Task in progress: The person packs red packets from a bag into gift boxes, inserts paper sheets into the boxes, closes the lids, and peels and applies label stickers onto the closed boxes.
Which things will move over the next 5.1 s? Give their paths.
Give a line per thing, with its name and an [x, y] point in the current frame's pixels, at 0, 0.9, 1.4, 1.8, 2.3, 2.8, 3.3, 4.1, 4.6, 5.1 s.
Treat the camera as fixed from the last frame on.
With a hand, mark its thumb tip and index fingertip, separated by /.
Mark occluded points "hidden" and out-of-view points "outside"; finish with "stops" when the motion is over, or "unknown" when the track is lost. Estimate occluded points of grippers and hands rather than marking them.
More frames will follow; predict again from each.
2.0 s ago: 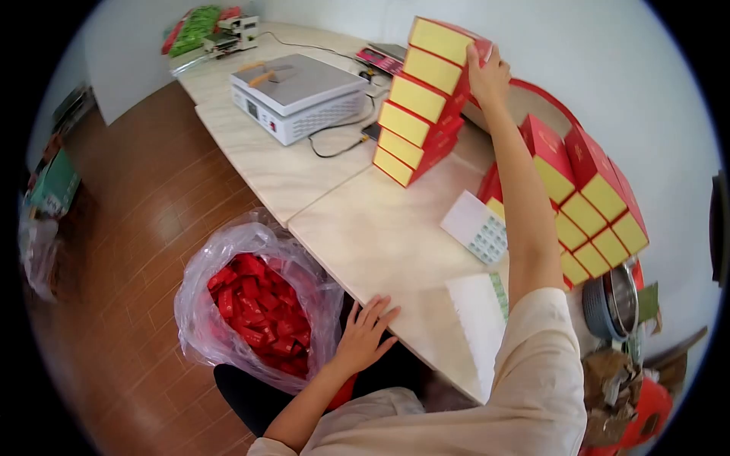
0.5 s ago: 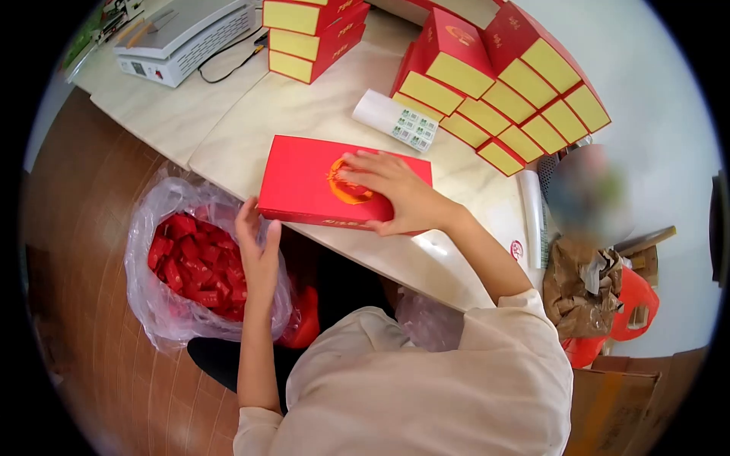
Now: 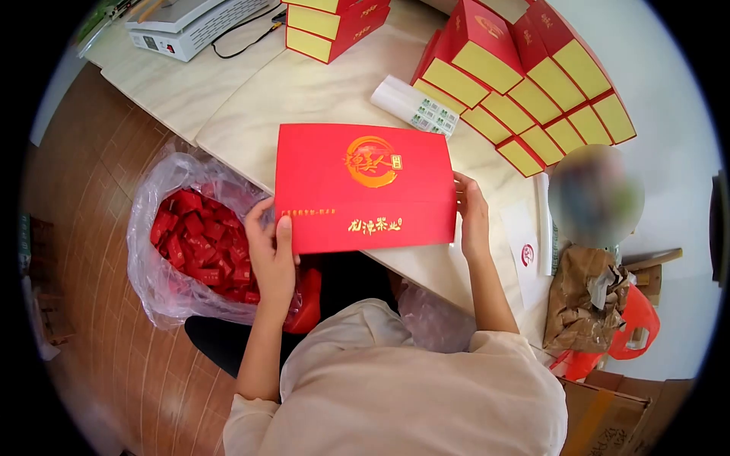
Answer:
red gift box with gold interior: [365, 188] [337, 172] [330, 178] stops
clear plastic bag of red packets: [208, 243] [208, 243] [208, 243] [227, 249] [230, 251] [185, 238] [224, 270] [232, 260] stops
bunch of red packets: hidden hidden hidden hidden hidden hidden hidden [214, 297] [207, 324] [214, 332]
left hand: [288, 219]/[268, 198] [216, 158]/[232, 141] [256, 307]/[252, 301] [271, 327]/[264, 332] [249, 321]/[243, 308] [171, 303]/[164, 294] [226, 354]/[219, 341] [212, 306]/[203, 302] [212, 315]/[206, 317] [215, 323]/[213, 325]
right hand: [468, 181]/[450, 174] [437, 171]/[442, 153] [228, 302]/[221, 302] [259, 304]/[248, 281] [282, 329]/[277, 307] [229, 276]/[223, 271] [253, 353]/[265, 340] [225, 284]/[228, 281] [227, 298]/[223, 293] [240, 310]/[232, 288]

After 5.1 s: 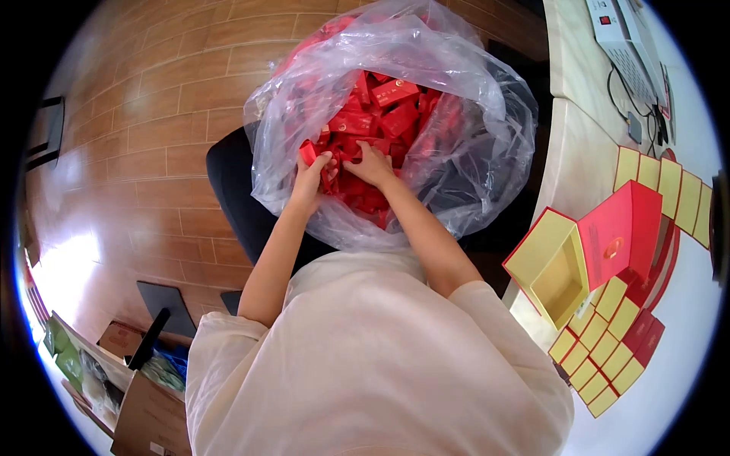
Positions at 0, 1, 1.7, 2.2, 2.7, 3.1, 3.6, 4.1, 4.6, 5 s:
red gift box with gold interior: [559, 261] [559, 261] [559, 261] [559, 261] [559, 261] [559, 261] [559, 261] [578, 278] [616, 309] [616, 309]
bunch of red packets: [311, 154] [336, 165] [329, 160] [335, 158] [332, 157] [338, 154] [426, 194] [592, 245] [591, 279] [585, 278]
left hand: [329, 154]/[316, 146] [342, 149]/[337, 142] [334, 143]/[327, 142] [342, 147]/[326, 140] [342, 148]/[329, 141] [344, 143]/[332, 137] [457, 210]/[441, 140] [611, 268]/[623, 209] [589, 292]/[615, 264] [593, 282]/[608, 253]
right hand: [345, 166]/[361, 141] [352, 177]/[351, 184] [367, 175]/[374, 152] [351, 157]/[345, 151] [392, 117]/[394, 124] [409, 110]/[407, 107] [461, 164]/[465, 149] [529, 294]/[542, 282] [608, 293]/[620, 267] [602, 296]/[609, 261]

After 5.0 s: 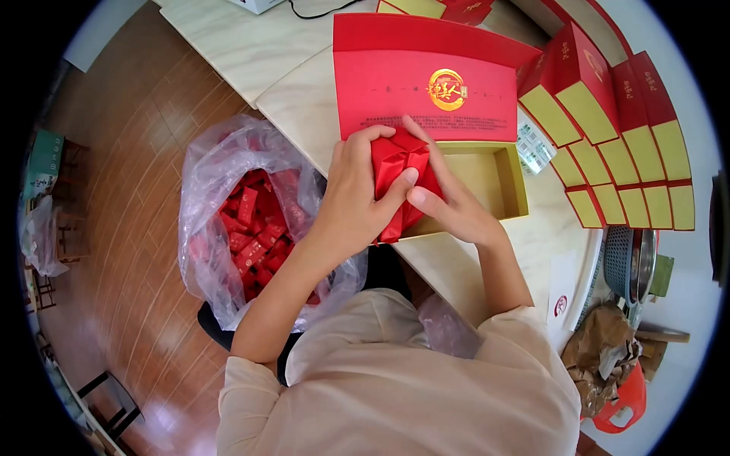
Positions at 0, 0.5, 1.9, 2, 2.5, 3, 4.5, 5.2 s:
red gift box with gold interior: [439, 166] [439, 166] [401, 177] [392, 186] stops
bunch of red packets: [403, 180] [418, 187] [378, 207] stops
left hand: [410, 173]/[385, 130] [421, 168]/[403, 134] [363, 242]/[322, 197] [327, 252]/[302, 222] [233, 287]/[233, 285] [232, 282]/[232, 275] [237, 272]/[230, 271] [235, 272]/[233, 272]
right hand: [413, 179]/[402, 131] [448, 121]/[413, 121] [413, 172]/[418, 176] [365, 215]/[368, 217] [261, 261]/[254, 246] [260, 264]/[241, 259] [296, 265]/[303, 246] [289, 260]/[282, 238]

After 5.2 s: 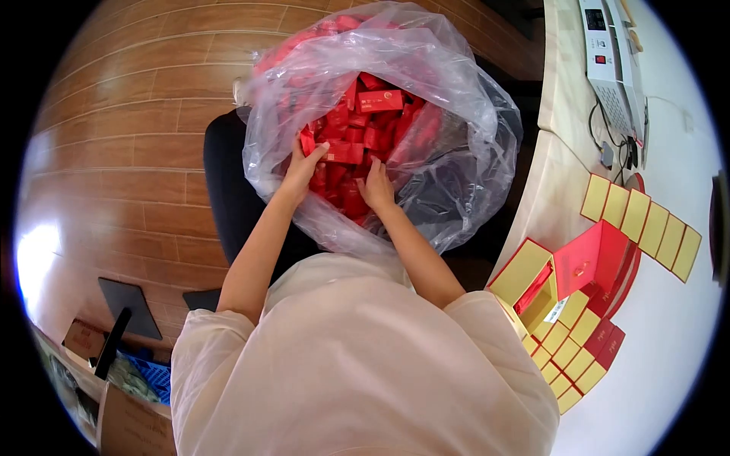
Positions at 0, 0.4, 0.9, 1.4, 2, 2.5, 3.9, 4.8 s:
bunch of red packets: [309, 146] [306, 144] [329, 156] [329, 161] [326, 162] [320, 156] [323, 149] [356, 238]
left hand: [325, 143]/[308, 132] [318, 137]/[311, 132] [344, 157]/[326, 137] [346, 175]/[334, 143] [340, 158]/[323, 141] [333, 146]/[309, 136] [334, 143]/[321, 132] [373, 249]/[359, 196]
right hand: [358, 180]/[374, 159] [353, 160]/[347, 133] [345, 148]/[342, 141] [335, 159]/[336, 142] [372, 105]/[380, 90] [367, 124]/[372, 113] [388, 137]/[379, 137] [393, 231]/[398, 192]

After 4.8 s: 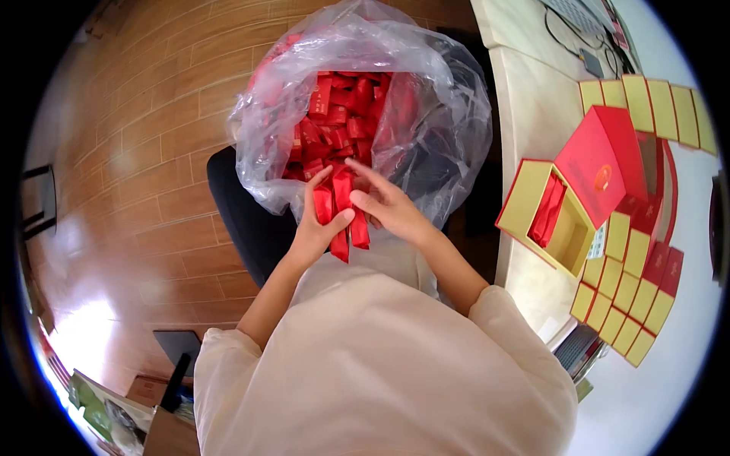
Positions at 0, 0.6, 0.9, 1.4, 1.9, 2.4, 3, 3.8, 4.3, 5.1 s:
bunch of red packets: [341, 211] [509, 226] [583, 229] [554, 234] [545, 241] [558, 221] stops
left hand: [351, 212]/[327, 169] [542, 244]/[549, 177] [616, 232]/[611, 198] [588, 218]/[580, 201] [584, 221]/[592, 203] [334, 181]/[335, 175] [304, 155]/[296, 161] [306, 152]/[295, 152] [305, 142]/[304, 148] [260, 139]/[277, 139]
right hand: [360, 187]/[361, 153] [552, 229]/[558, 191] [616, 225]/[611, 207] [591, 217]/[581, 206] [582, 222]/[596, 212] [362, 173]/[367, 145] [342, 132]/[341, 133] [335, 175]/[339, 163] [325, 129]/[321, 133] [311, 177]/[314, 166]

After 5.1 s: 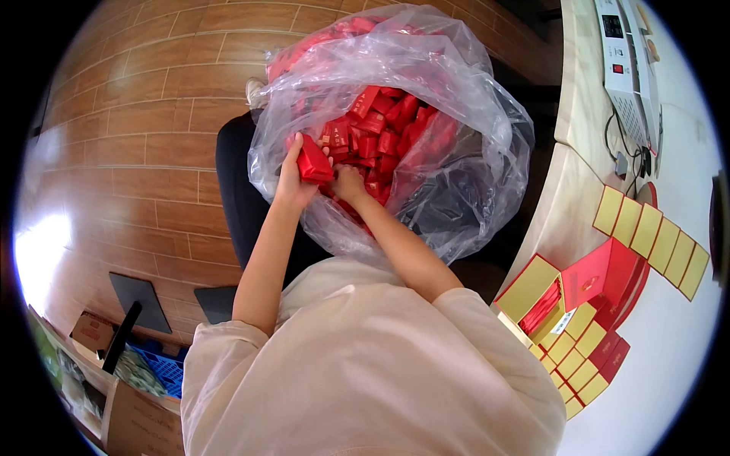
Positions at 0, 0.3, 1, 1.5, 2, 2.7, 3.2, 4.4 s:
bunch of red packets: [314, 161] [316, 161] [317, 161] [320, 159] [329, 157] [326, 157] [361, 178] [566, 355]
left hand: [296, 134]/[312, 137] [312, 139]/[319, 142] [318, 141]/[320, 141] [323, 142]/[321, 142] [333, 151]/[326, 142] [335, 146]/[322, 137] [368, 168]/[356, 151] [572, 362]/[589, 327]
right hand: [326, 178]/[332, 166] [369, 161]/[370, 158] [354, 152]/[366, 129] [349, 153]/[355, 143] [351, 185]/[341, 166] [371, 167]/[388, 169] [383, 154]/[378, 144] [577, 358]/[593, 338]

